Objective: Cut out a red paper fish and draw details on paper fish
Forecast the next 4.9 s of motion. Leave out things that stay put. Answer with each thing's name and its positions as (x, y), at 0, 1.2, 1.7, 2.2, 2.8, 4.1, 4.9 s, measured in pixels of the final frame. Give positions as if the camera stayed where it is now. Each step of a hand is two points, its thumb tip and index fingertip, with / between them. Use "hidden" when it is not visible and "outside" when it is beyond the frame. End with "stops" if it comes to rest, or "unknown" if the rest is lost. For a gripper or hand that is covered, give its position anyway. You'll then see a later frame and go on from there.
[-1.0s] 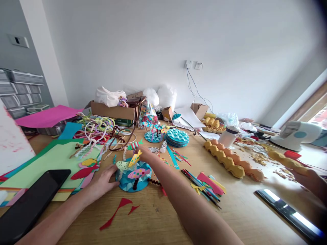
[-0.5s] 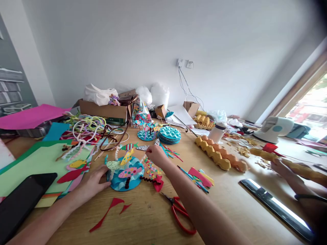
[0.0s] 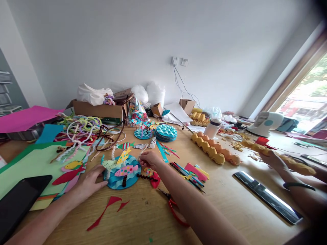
red paper fish on dark coiled stem: (155, 180) (155, 180) (155, 180) (154, 179) (147, 171) (133, 160) (134, 160)
left hand: (107, 180)/(108, 174) (107, 180)/(106, 174) (107, 179)/(107, 174) (101, 176)/(103, 169) (130, 207)/(140, 195) (132, 191)/(139, 186) (133, 189)/(140, 185)
right hand: (137, 153)/(137, 156) (135, 160)/(137, 159) (134, 161)/(137, 159) (152, 183)/(150, 177) (150, 178)/(147, 177) (137, 176)/(134, 176) (137, 175)/(134, 176)

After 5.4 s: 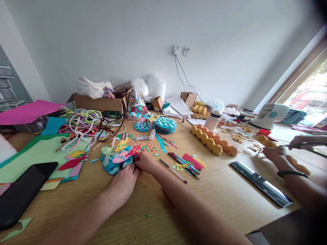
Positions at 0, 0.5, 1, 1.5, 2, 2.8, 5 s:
left hand: (131, 175)/(138, 172) (131, 175)/(138, 172) (127, 179)/(136, 173) (124, 178)/(134, 173) (126, 178)/(135, 172) (128, 175)/(137, 170) (127, 180)/(137, 175)
right hand: (137, 163)/(134, 165) (131, 163)/(133, 161) (133, 163)/(135, 164) (134, 164)/(132, 164) (130, 164)/(133, 162) (133, 163)/(132, 163) (128, 165)/(129, 162)

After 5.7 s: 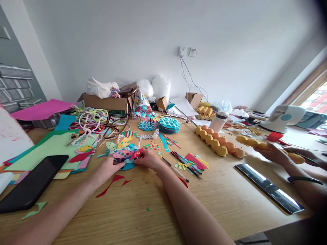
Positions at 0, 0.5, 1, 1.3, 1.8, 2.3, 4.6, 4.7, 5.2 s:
left hand: (125, 163)/(125, 159) (124, 165)/(124, 167) (124, 166)/(126, 163) (123, 165)/(126, 164) (124, 166)/(127, 163) (127, 165)/(126, 164) (123, 163)/(122, 161) (118, 165)/(119, 162) (103, 160)/(105, 163)
right hand: (132, 163)/(133, 161) (134, 162)/(136, 161) (136, 163)/(135, 163) (136, 164)/(135, 164) (135, 163)/(136, 163) (132, 157)/(134, 157) (135, 161)/(137, 160) (137, 161)/(139, 160) (140, 152)/(142, 152)

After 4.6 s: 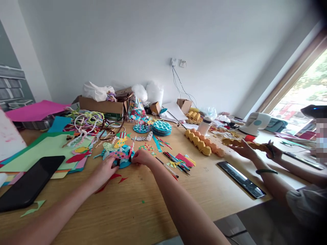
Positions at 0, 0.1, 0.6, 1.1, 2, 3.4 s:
red paper fish on dark coiled stem: (131, 152) (132, 150) (132, 150) (132, 150) (139, 153) (143, 156)
blue round base with paper fish: (120, 158) (121, 157) (119, 158) (119, 158) (124, 163) (125, 164)
left hand: (119, 162)/(119, 160) (115, 164)/(116, 162) (102, 160)/(103, 163) (105, 160)/(104, 162) (106, 163)/(107, 164) (115, 147)/(114, 147)
right hand: (131, 160)/(133, 160) (133, 160)/(135, 160) (136, 152)/(137, 152) (135, 150)/(136, 150) (137, 154)/(138, 154) (147, 157)/(146, 162)

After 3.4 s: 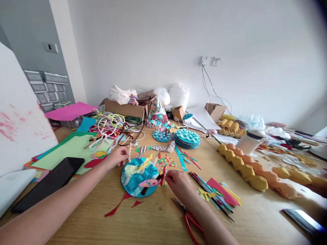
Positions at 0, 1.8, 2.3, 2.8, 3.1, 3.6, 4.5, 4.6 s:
white coiled pipe cleaner: (130, 152) (125, 153) (125, 153) (124, 152) (124, 152) (118, 153) (123, 155) (124, 155)
right hand: (167, 176)/(166, 182) (134, 211)/(131, 211) (133, 212)/(130, 209) (133, 213)/(130, 208) (132, 213)/(130, 208) (133, 213)/(128, 204) stops

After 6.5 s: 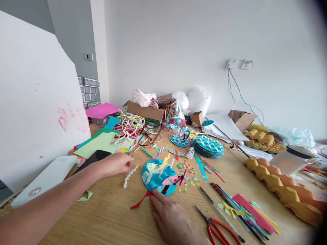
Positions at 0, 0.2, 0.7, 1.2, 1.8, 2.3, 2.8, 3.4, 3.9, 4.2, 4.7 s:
red paper fish on dark coiled stem: (183, 178) (183, 178) (183, 178) (183, 178) (183, 178) (183, 178) (182, 180) (180, 175) (182, 170) (182, 173) (181, 173)
left hand: (134, 164)/(132, 164) (146, 153)/(146, 150) (152, 152)/(153, 149) (139, 171)/(140, 172) (135, 175)/(136, 177) (145, 209)/(155, 203) (154, 215)/(163, 202) (151, 210)/(159, 199) (154, 209)/(161, 197) (158, 211)/(163, 196) (159, 209)/(163, 194)
right hand: (157, 212)/(147, 198) (158, 214)/(148, 200) (157, 214)/(149, 202) (155, 214)/(151, 206) (194, 192)/(190, 195) (188, 198)/(174, 190) (187, 195)/(173, 188) (186, 192)/(174, 188) (182, 190)/(177, 192) stops

